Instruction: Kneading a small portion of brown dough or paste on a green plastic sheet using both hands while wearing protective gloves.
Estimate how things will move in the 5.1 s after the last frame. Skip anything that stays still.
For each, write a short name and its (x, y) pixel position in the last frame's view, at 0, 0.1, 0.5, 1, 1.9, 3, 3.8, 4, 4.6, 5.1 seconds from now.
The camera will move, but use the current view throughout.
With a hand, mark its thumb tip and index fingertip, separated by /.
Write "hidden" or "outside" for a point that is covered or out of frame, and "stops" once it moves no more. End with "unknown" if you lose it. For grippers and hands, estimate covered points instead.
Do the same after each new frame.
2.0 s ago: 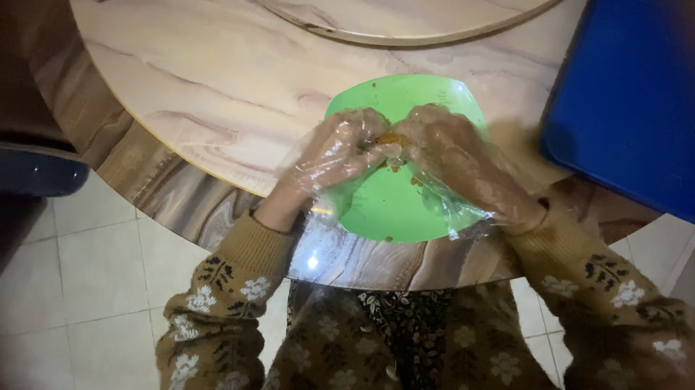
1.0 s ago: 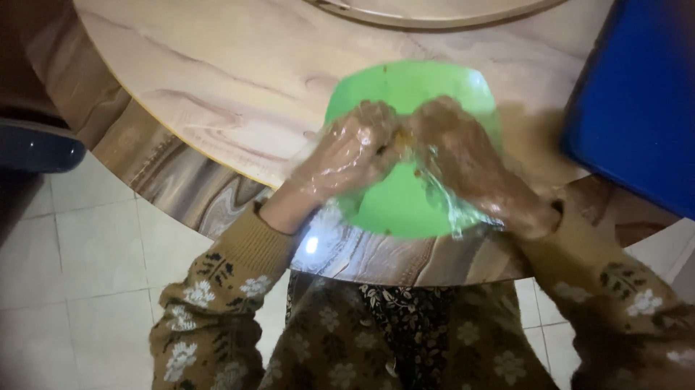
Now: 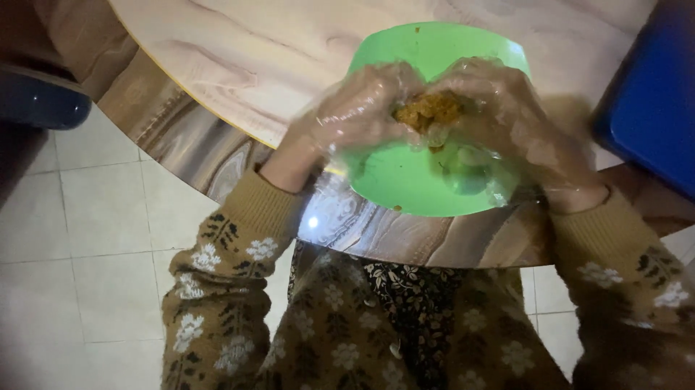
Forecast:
lump of brown dough: (430, 110) (434, 111) (434, 108) (410, 113) (420, 106) (430, 108) (427, 124) (417, 129) (424, 122) (417, 128)
left hand: (422, 142)/(421, 106) (427, 140)/(413, 114) (423, 133)/(424, 103) (413, 139)/(421, 95) (426, 127)/(428, 102) (382, 111)/(407, 94) (414, 136)/(417, 109) (411, 104)/(418, 99) (428, 124)/(428, 118) (420, 134)/(420, 108)
right hand: (448, 147)/(443, 93) (428, 121)/(420, 102) (443, 149)/(434, 115) (480, 87)/(398, 89) (455, 134)/(427, 105) (492, 119)/(447, 81) (494, 149)/(444, 98) (449, 110)/(434, 110) (428, 118)/(407, 102) (427, 128)/(407, 102)

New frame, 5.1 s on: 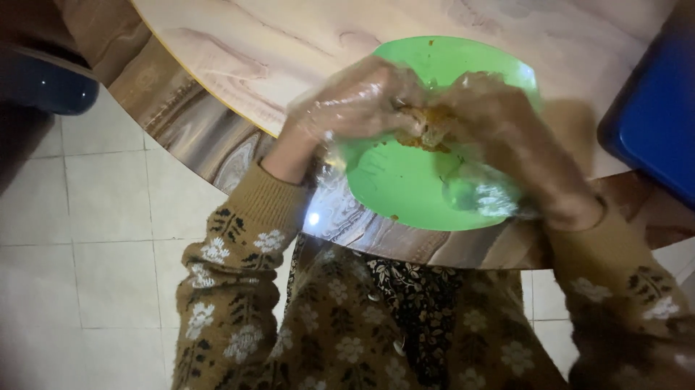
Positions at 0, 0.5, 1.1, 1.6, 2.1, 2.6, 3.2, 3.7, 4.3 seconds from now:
lump of brown dough: (426, 125) (430, 132) (431, 123) (442, 130) (428, 114) (432, 117) (442, 97) (424, 94) (417, 97)
left hand: (428, 130)/(428, 105) (429, 138)/(438, 107) (416, 123)/(428, 120) (437, 116)/(433, 100) (446, 130)/(433, 118) (431, 129)/(419, 107) (433, 135)/(425, 123) (404, 118)/(424, 80) (418, 111)/(435, 83)
right hand: (436, 125)/(417, 98) (469, 123)/(433, 91) (459, 121)/(423, 98) (454, 128)/(430, 122) (438, 112)/(432, 113) (543, 103)/(457, 92) (428, 117)/(432, 77) (443, 116)/(426, 59) (431, 112)/(433, 98)

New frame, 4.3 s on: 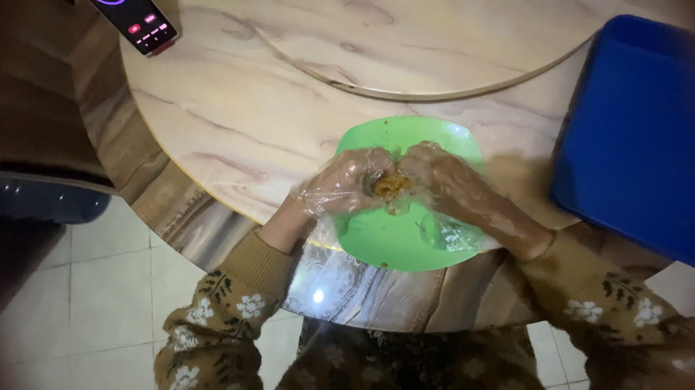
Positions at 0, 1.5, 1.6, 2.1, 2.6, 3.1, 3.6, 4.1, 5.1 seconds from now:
lump of brown dough: (391, 185) (395, 177) (388, 178) (389, 178) (401, 174) (392, 178) (394, 178) (394, 180) (390, 194)
left hand: (393, 198)/(401, 176) (392, 181)/(389, 161) (393, 190)/(389, 162) (392, 189)/(388, 161) (385, 170)/(389, 154) (395, 195)/(392, 167) (387, 192)/(388, 171) (381, 201)/(385, 179) (390, 175)/(384, 171)
right hand: (405, 193)/(405, 182) (419, 226)/(397, 163) (411, 200)/(398, 162) (409, 214)/(398, 166) (415, 187)/(407, 158) (409, 177)/(402, 172) (411, 193)/(401, 160) (406, 180)/(396, 151) (409, 193)/(400, 171)

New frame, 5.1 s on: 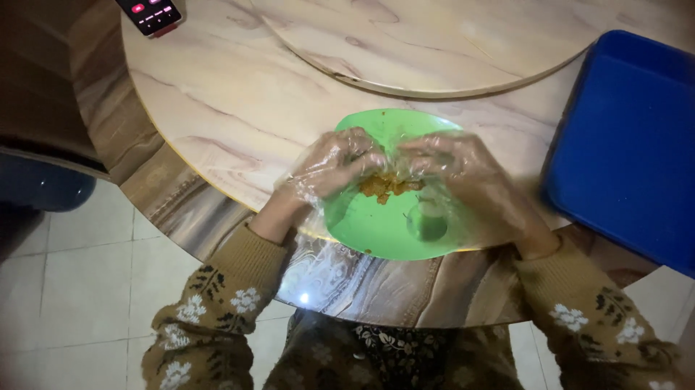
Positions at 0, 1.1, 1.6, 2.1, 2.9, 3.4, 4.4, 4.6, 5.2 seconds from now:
lump of brown dough: (388, 184) (386, 186) (381, 184) (382, 185) (381, 186) (381, 185) (380, 191) (383, 197) (380, 191)
left hand: (389, 165)/(382, 162) (391, 189)/(390, 177) (385, 201)/(384, 177) (381, 196)/(387, 180) (376, 202)/(386, 174) (382, 197)/(389, 179) (344, 155)/(339, 146) (342, 163)/(338, 149) (352, 166)/(348, 158)
right hand: (407, 183)/(398, 163) (398, 189)/(393, 178) (394, 198)/(393, 187) (402, 192)/(389, 178) (406, 199)/(397, 183) (396, 195)/(390, 185) (420, 183)/(411, 175) (419, 181)/(412, 180) (407, 153)/(388, 172)

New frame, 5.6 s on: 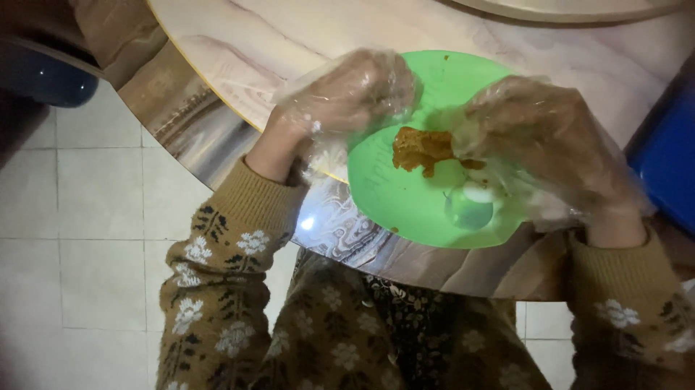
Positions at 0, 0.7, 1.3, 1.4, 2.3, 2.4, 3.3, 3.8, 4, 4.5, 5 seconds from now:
lump of brown dough: (432, 147) (429, 153) (428, 157) (427, 154) (409, 155) (415, 154) (433, 151) (428, 150) (432, 152) (423, 152) (423, 146)
left hand: (407, 100)/(408, 105) (421, 171)/(432, 146) (414, 131)/(420, 131) (413, 129)/(417, 131) (415, 157)/(411, 156) (408, 154)/(405, 153) (411, 147)/(427, 139) (424, 150)/(428, 135) (425, 154)/(427, 140) (406, 150)/(416, 134) (400, 136)/(422, 135)
right hand: (481, 139)/(466, 140) (458, 162)/(446, 152) (448, 159)/(441, 143) (442, 164)/(434, 141) (449, 157)/(445, 143) (451, 161)/(444, 137) (476, 147)/(469, 117) (454, 158)/(458, 147) (456, 156)/(461, 154) (419, 174)/(415, 142) (441, 168)/(436, 147)

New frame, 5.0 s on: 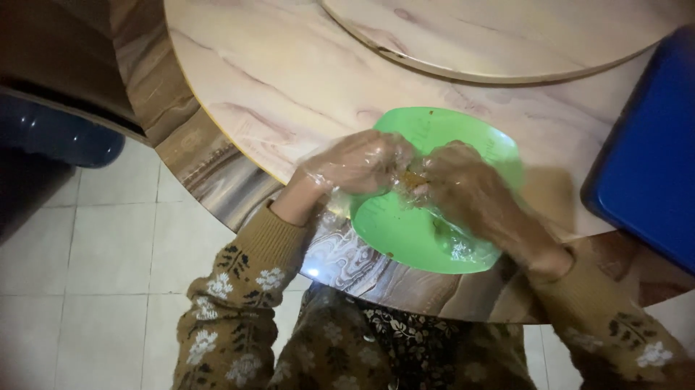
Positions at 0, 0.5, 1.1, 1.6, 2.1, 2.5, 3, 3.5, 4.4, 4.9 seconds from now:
lump of brown dough: (412, 180) (410, 185) (410, 182) (411, 180) (419, 175) (423, 178) (446, 179) (451, 177) (450, 177) (434, 189)
left hand: (390, 171)/(408, 169) (380, 189)/(386, 180) (377, 187)/(378, 182) (401, 190)/(403, 173) (413, 183)/(427, 166) (413, 190)/(419, 162) (442, 203)/(450, 158) (434, 182)/(443, 170) (405, 162)/(421, 163) (438, 177)/(426, 169)
right hand: (430, 198)/(424, 181) (427, 199)/(425, 164) (427, 200)/(416, 171) (426, 199)/(415, 177) (427, 181)/(424, 177) (457, 164)/(454, 166) (491, 143)/(506, 3) (457, 178)/(448, 118) (539, 216)/(442, 178) (450, 178)/(448, 177)

